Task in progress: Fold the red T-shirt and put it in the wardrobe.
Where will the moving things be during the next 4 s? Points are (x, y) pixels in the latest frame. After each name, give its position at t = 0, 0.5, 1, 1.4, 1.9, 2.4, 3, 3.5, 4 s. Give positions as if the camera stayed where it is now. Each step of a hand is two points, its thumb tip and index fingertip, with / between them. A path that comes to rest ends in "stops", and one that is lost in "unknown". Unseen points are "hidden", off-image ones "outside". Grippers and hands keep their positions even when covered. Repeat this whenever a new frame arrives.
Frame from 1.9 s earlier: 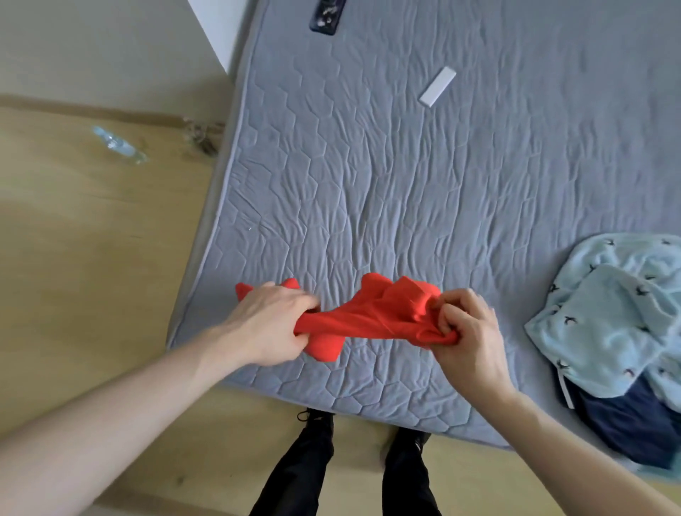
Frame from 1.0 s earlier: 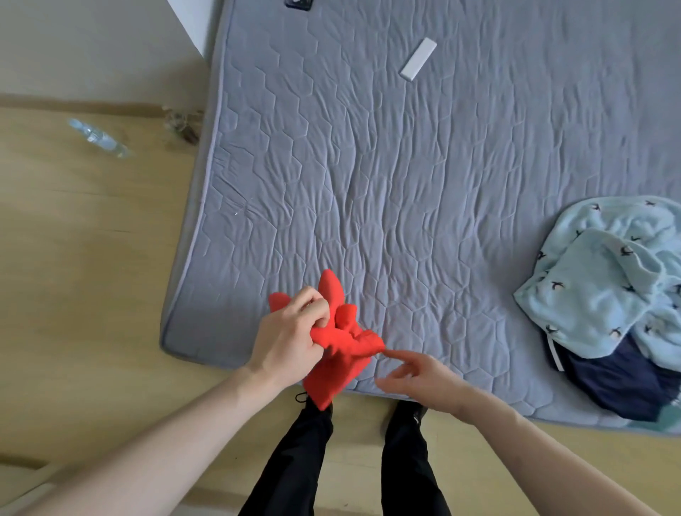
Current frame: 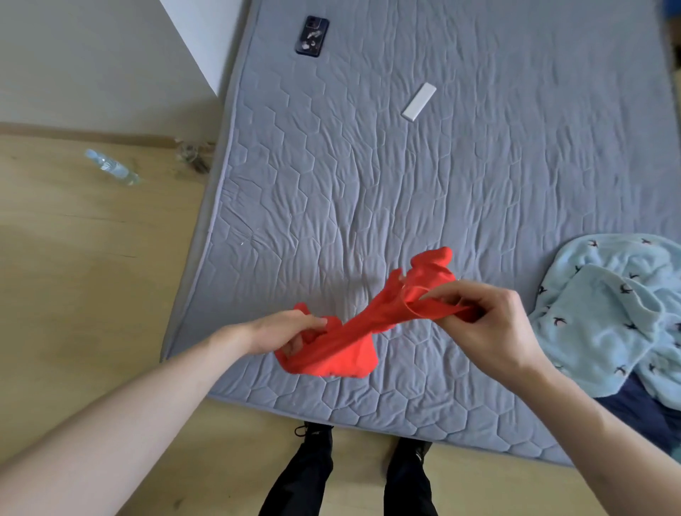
red T-shirt: (362, 328) (391, 333) (430, 277) (437, 254) (450, 280) (527, 327) (361, 278) (361, 287) (358, 275)
left hand: (330, 326)/(315, 339) (357, 369)/(352, 364) (352, 295)/(356, 302) (330, 212)/(312, 224) (310, 270)/(309, 267) (349, 328)/(346, 302) (294, 279)/(292, 265) (297, 311)/(294, 302) (231, 297)/(239, 286)
right hand: (428, 310)/(423, 300) (441, 316)/(438, 311) (473, 223)/(494, 245) (595, 232)/(571, 219) (602, 197)/(615, 232) outside (423, 245)/(443, 229) (407, 338)/(417, 340) (432, 324)/(437, 324)

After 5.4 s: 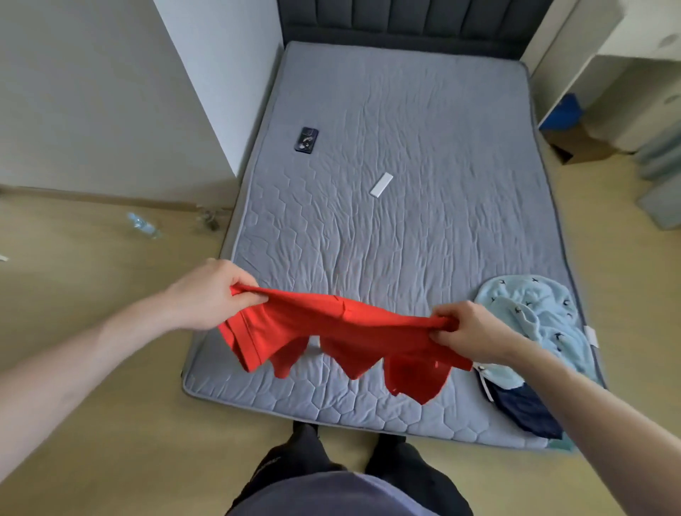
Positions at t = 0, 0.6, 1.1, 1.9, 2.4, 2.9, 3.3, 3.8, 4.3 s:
red T-shirt: (349, 330) (346, 311) (333, 321) (330, 329) (330, 323) (335, 317) (363, 316) (357, 334) (360, 326)
left hand: (266, 295)/(251, 305) (286, 269)/(267, 278) (281, 302)/(273, 300) (280, 387)/(268, 386) (299, 270)/(288, 280) (309, 261)/(304, 261) (377, 287)/(374, 285) (329, 363)/(313, 347) (359, 389)/(365, 380)
right hand: (439, 336)/(436, 339) (395, 260)/(401, 254) (367, 305)/(384, 296) (362, 392)/(364, 397) (383, 317)/(390, 326) (404, 311)/(408, 313) (401, 332)/(405, 329) (388, 361)/(389, 356) (390, 382)/(391, 379)

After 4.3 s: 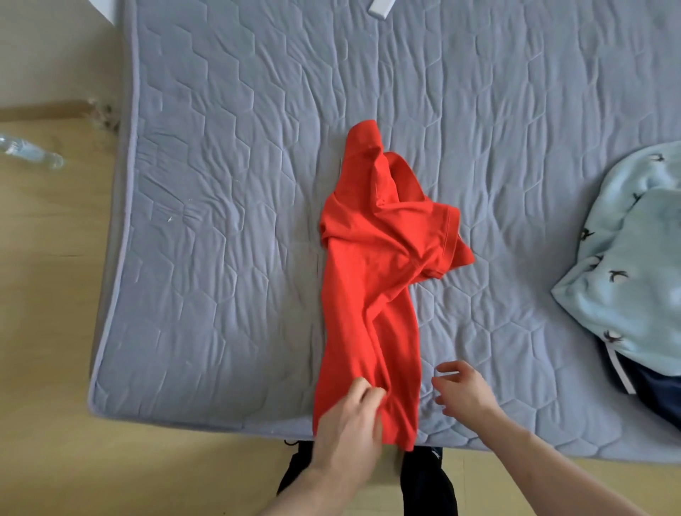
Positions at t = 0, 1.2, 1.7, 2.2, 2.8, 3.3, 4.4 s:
red T-shirt: (370, 287) (372, 287) (374, 289) (382, 254) (383, 276) (384, 291) (376, 282)
left hand: (378, 416)/(388, 396) (332, 388)/(322, 398) (327, 410)/(316, 412) (327, 283)/(323, 275) (336, 337)/(330, 351) (335, 310)/(332, 311) (353, 234)/(351, 249)
right hand: (436, 381)/(436, 371) (369, 337)/(378, 341) (389, 412)/(398, 409) (425, 295)/(417, 299) (394, 342)/(407, 351) (430, 340)/(425, 345) (418, 278)/(421, 277)

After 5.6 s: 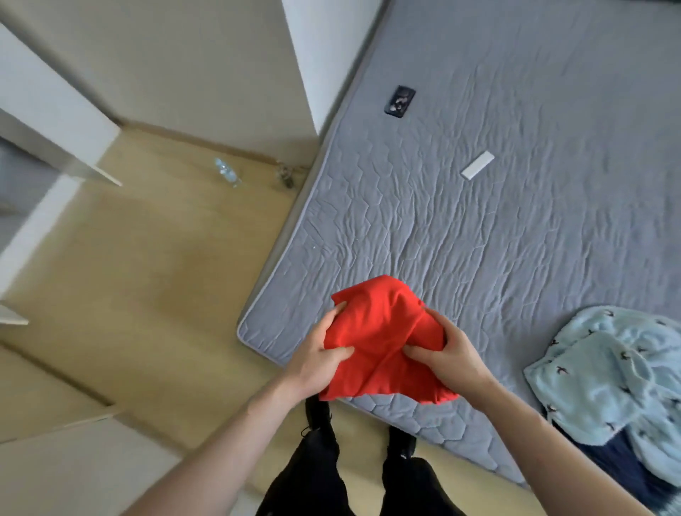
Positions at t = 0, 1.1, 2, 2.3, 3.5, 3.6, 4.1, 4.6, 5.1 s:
red T-shirt: (383, 343) outside outside outside outside outside outside outside outside
left hand: (353, 350)/(348, 305) outside outside outside outside outside outside outside outside
right hand: (404, 351)/(416, 309) outside outside outside outside outside outside outside outside

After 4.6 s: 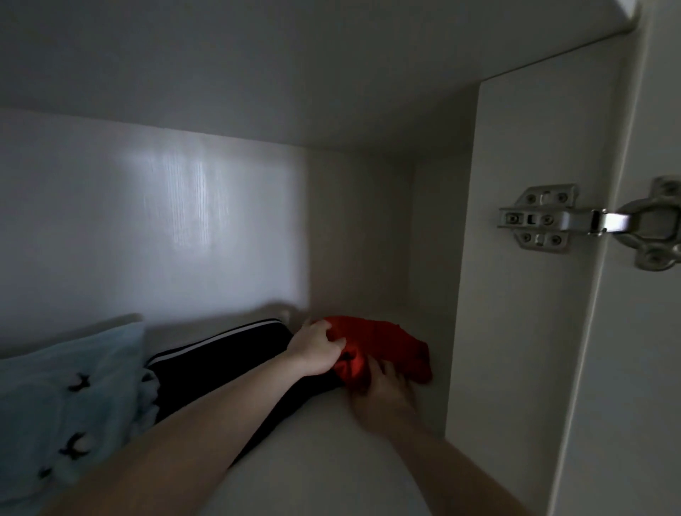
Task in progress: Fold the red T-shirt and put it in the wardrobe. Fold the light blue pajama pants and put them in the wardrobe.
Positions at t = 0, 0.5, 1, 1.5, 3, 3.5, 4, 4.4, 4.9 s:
red T-shirt: (375, 345) (359, 336) (463, 503) hidden hidden hidden hidden hidden hidden
left hand: (347, 339)/(331, 328) (334, 389)/(348, 363) outside unknown
right hand: (353, 387)/(366, 351) (353, 391)/(369, 356) outside unknown

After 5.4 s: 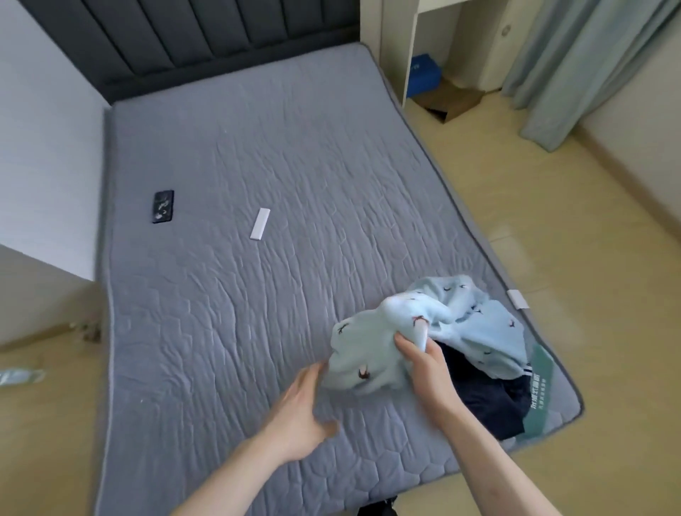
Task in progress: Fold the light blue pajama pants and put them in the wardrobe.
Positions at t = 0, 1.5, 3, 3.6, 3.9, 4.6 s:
light blue patterned pajama pants: (431, 328) outside outside outside (162, 464) outside
right hand: (395, 340)/(384, 333) outside outside outside (236, 397)/(227, 400) unknown

